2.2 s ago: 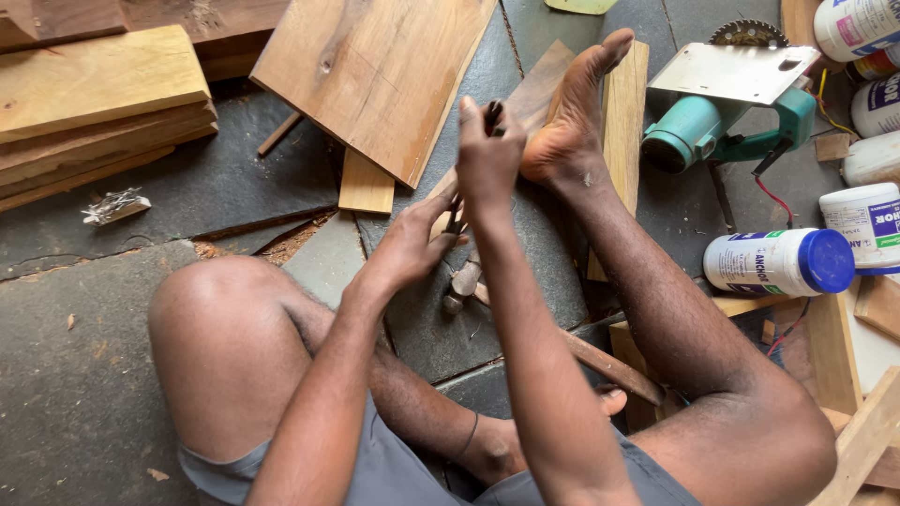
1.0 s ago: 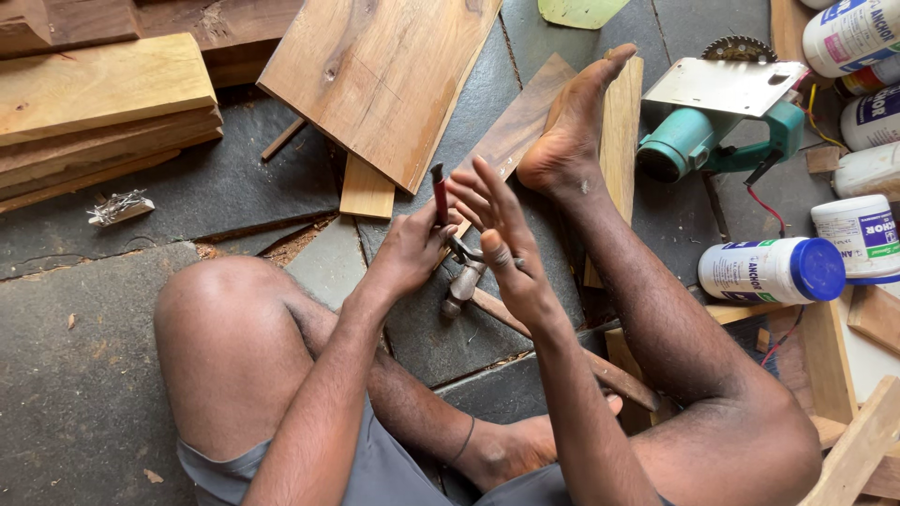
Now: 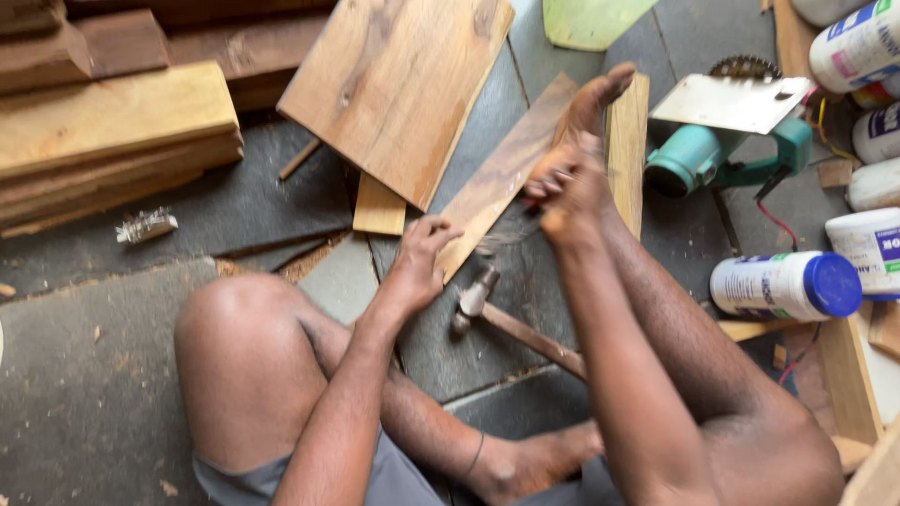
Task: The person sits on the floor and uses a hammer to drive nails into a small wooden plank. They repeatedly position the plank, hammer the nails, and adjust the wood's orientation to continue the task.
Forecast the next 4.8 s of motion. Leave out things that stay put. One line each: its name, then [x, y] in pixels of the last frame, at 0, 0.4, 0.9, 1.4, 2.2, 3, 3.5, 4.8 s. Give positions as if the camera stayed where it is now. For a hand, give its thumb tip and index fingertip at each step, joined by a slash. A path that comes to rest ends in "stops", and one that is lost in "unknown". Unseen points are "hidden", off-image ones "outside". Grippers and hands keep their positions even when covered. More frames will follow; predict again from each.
ball-peen hammer with wooden handle: [523, 333] [523, 333] [523, 333] [523, 333] [514, 328] [506, 324] [587, 377] [523, 301]
red-handled pincers: [517, 225] [722, 246] [728, 251] stops
small white box of nails: [148, 226] [148, 226] [148, 226] [166, 194] [156, 219] [207, 233] [203, 242] [203, 242]
left hand: [438, 264]/[461, 231] [287, 200]/[282, 188] [164, 236]/[145, 223] [165, 210]/[158, 219] [162, 226]/[144, 220] [185, 247]/[178, 247] [394, 234]/[388, 226] [445, 257]/[437, 247]
right hand: [597, 121]/[580, 159] [766, 187]/[755, 211] [697, 232]/[719, 225] [602, 280]/[616, 252] [527, 356]/[522, 321] [527, 356]/[507, 308] [461, 282]/[457, 247] [538, 349]/[540, 346]

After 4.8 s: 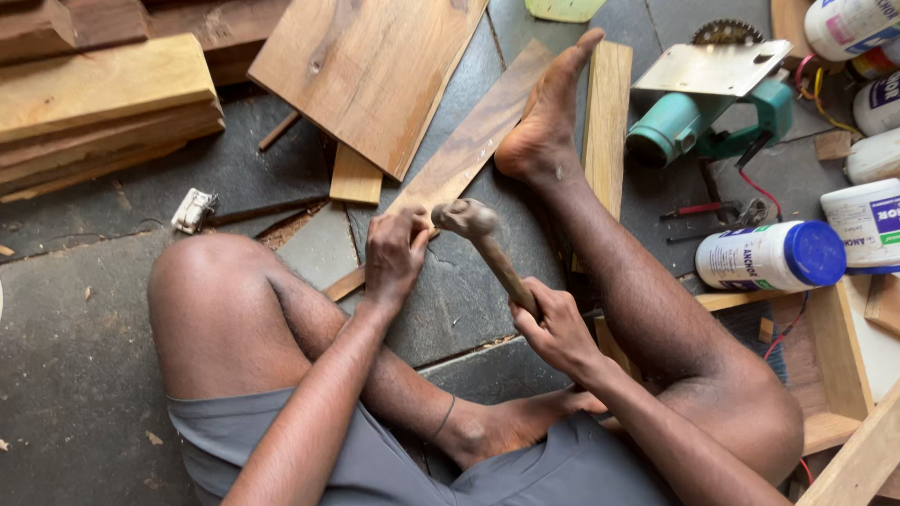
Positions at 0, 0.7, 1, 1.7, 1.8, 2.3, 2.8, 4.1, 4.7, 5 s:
ball-peen hammer with wooden handle: [502, 267] [485, 258] [486, 258] [495, 253] [496, 254] [490, 260] [486, 265] [480, 250] [472, 257] [476, 245]
left hand: [429, 230]/[421, 219] [430, 229]/[412, 218] [429, 228]/[411, 219] [435, 246]/[417, 218] [434, 246]/[422, 230] [427, 231]/[424, 229] [426, 231]/[422, 230] [424, 245]/[374, 186] stops
right hand: [516, 312]/[519, 310] [497, 294]/[504, 282] [499, 292]/[503, 278] [503, 291]/[508, 276] [504, 291]/[508, 276] [501, 295]/[505, 282] [498, 298]/[503, 285] [494, 291]/[497, 275] [489, 291]/[499, 284] [489, 286]/[493, 269]

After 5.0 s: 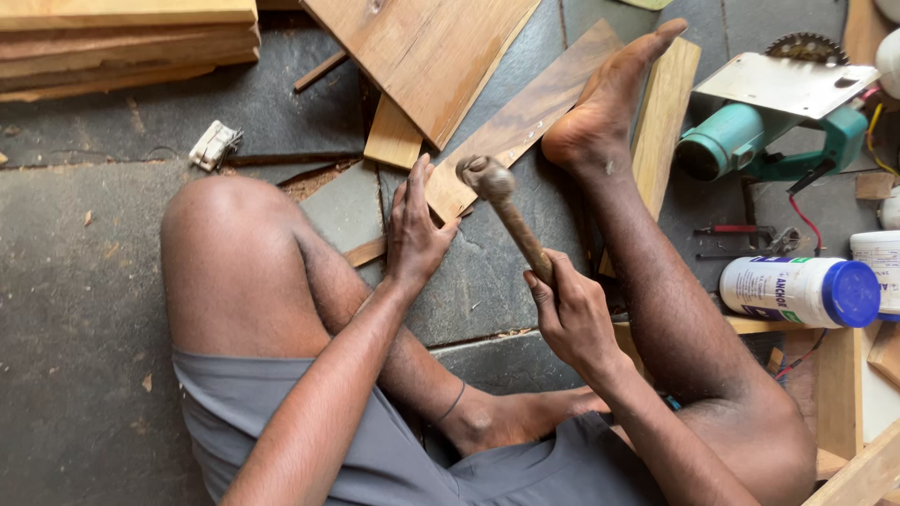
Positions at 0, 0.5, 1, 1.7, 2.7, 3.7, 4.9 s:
ball-peen hammer with wooden handle: [520, 233] [521, 230] [513, 247] [505, 232] [583, 231] [514, 246] [571, 227]
narrow two-tone wooden plank: [520, 121] [520, 119] [519, 118] [521, 117] [514, 96] [519, 121] [510, 93]
left hand: [457, 223]/[421, 155] [454, 221]/[420, 155] [454, 220]/[419, 154] [457, 219]/[420, 153] [413, 167]/[428, 172] [452, 221]/[418, 148] [429, 177]/[432, 179]
right hand: [530, 277]/[534, 260] [530, 276]/[535, 261] [520, 281]/[525, 270] [519, 275]/[530, 266] [575, 267]/[565, 266] [527, 284]/[534, 270] [567, 263]/[570, 268]

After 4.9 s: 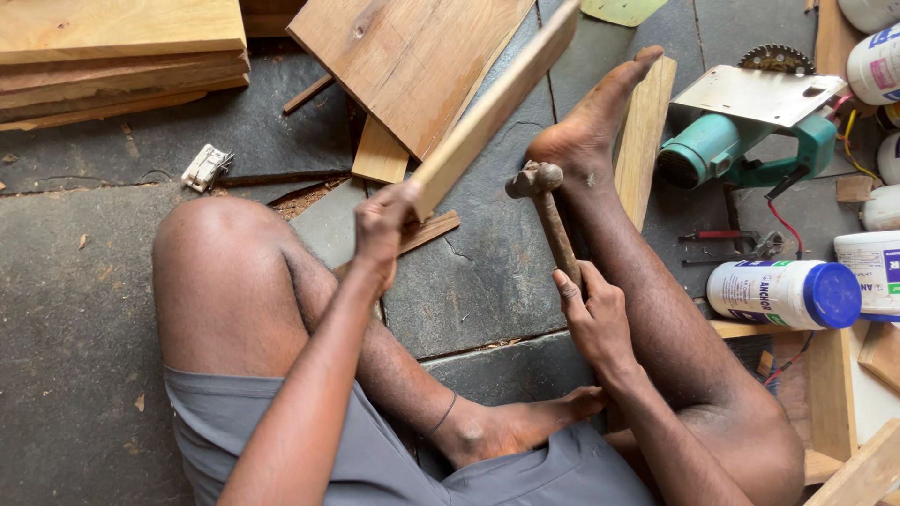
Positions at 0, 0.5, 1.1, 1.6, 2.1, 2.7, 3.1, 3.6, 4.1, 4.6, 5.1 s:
ball-peen hammer with wooden handle: [557, 236] [550, 237] [525, 259] [527, 262] [545, 282] [545, 282] [545, 282] [545, 282] [545, 282] [545, 282] [528, 255]
narrow two-tone wooden plank: [495, 110] [488, 105] [504, 140] [508, 137] [508, 137] [456, 165] [413, 225] [416, 215] stops
left hand: [419, 191]/[423, 194] [390, 174]/[405, 179] [438, 238]/[433, 193] [260, 166]/[241, 141] [239, 153]/[241, 133] [230, 83]/[225, 79] [299, 110]/[297, 100] [403, 225]/[400, 216] [417, 237]/[416, 227] [410, 228]/[409, 220] [416, 228]/[420, 224]
right hand: [557, 272]/[560, 276] [552, 273]/[557, 272] [534, 293]/[551, 272] [537, 303]/[552, 280] [514, 218]/[512, 174] [454, 202]/[411, 161] [411, 267]/[365, 208] [451, 230]/[430, 171] [457, 233]/[434, 171] [500, 304]/[517, 230] [532, 277]/[546, 258]

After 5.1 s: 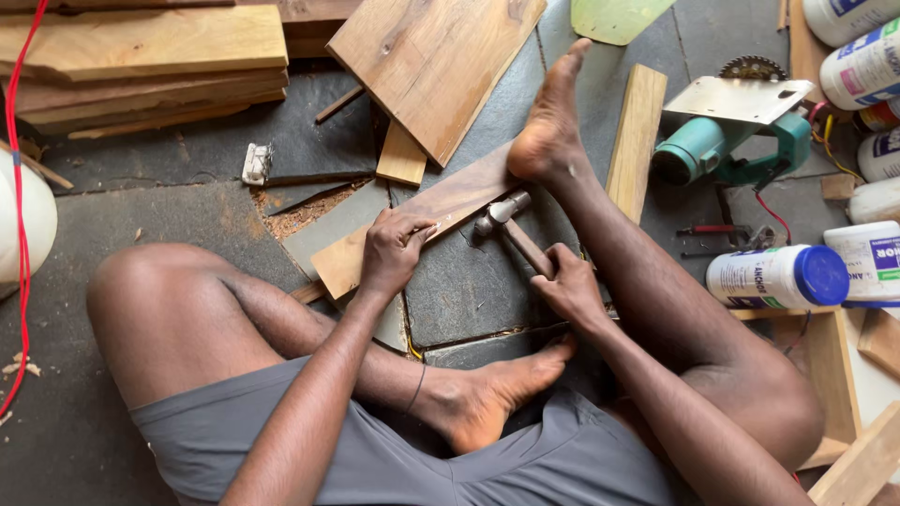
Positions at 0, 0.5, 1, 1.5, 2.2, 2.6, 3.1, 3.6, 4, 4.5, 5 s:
ball-peen hammer with wooden handle: [532, 253] [545, 257] [521, 277] [528, 271] [514, 276] [505, 266] [507, 264] [482, 261] [485, 256] [476, 259] [475, 259]
right hand: [537, 278]/[549, 261] [543, 286]/[529, 274] [521, 305]/[509, 290] [528, 304]/[517, 291] [515, 303]/[514, 298] [503, 295]/[505, 282] [506, 292]/[505, 282] [483, 288]/[489, 285] [491, 286]/[496, 278] [488, 291]/[493, 279] [486, 292]/[491, 283]

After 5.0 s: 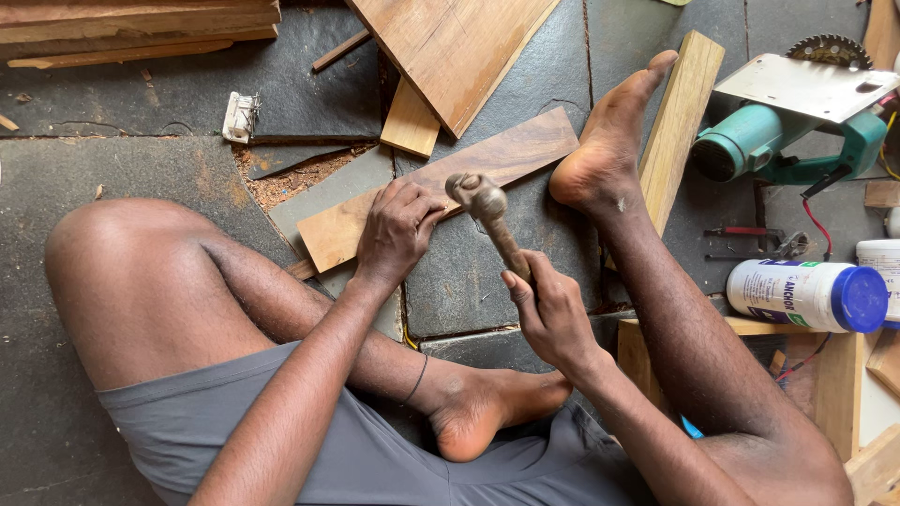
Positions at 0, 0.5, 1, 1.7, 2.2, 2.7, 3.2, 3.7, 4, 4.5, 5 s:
ball-peen hammer with wooden handle: [508, 249] [518, 251] [537, 252] [566, 262] [520, 250] [511, 243] [506, 247] [511, 239] [503, 238] stops
left hand: [441, 214]/[437, 209] [447, 222]/[440, 207] [423, 239]/[413, 155] [424, 246]/[432, 163] [430, 247]/[402, 175] [430, 239]/[399, 169] stops
right hand: [507, 276]/[512, 266] [516, 272]/[521, 261] [541, 278]/[549, 265] [563, 282]/[559, 281] [524, 278]/[529, 266] [516, 272]/[521, 262] [509, 272]/[518, 264] [513, 266]/[520, 261] [509, 264]/[521, 261] [506, 267]/[520, 266] [502, 263]/[516, 266]

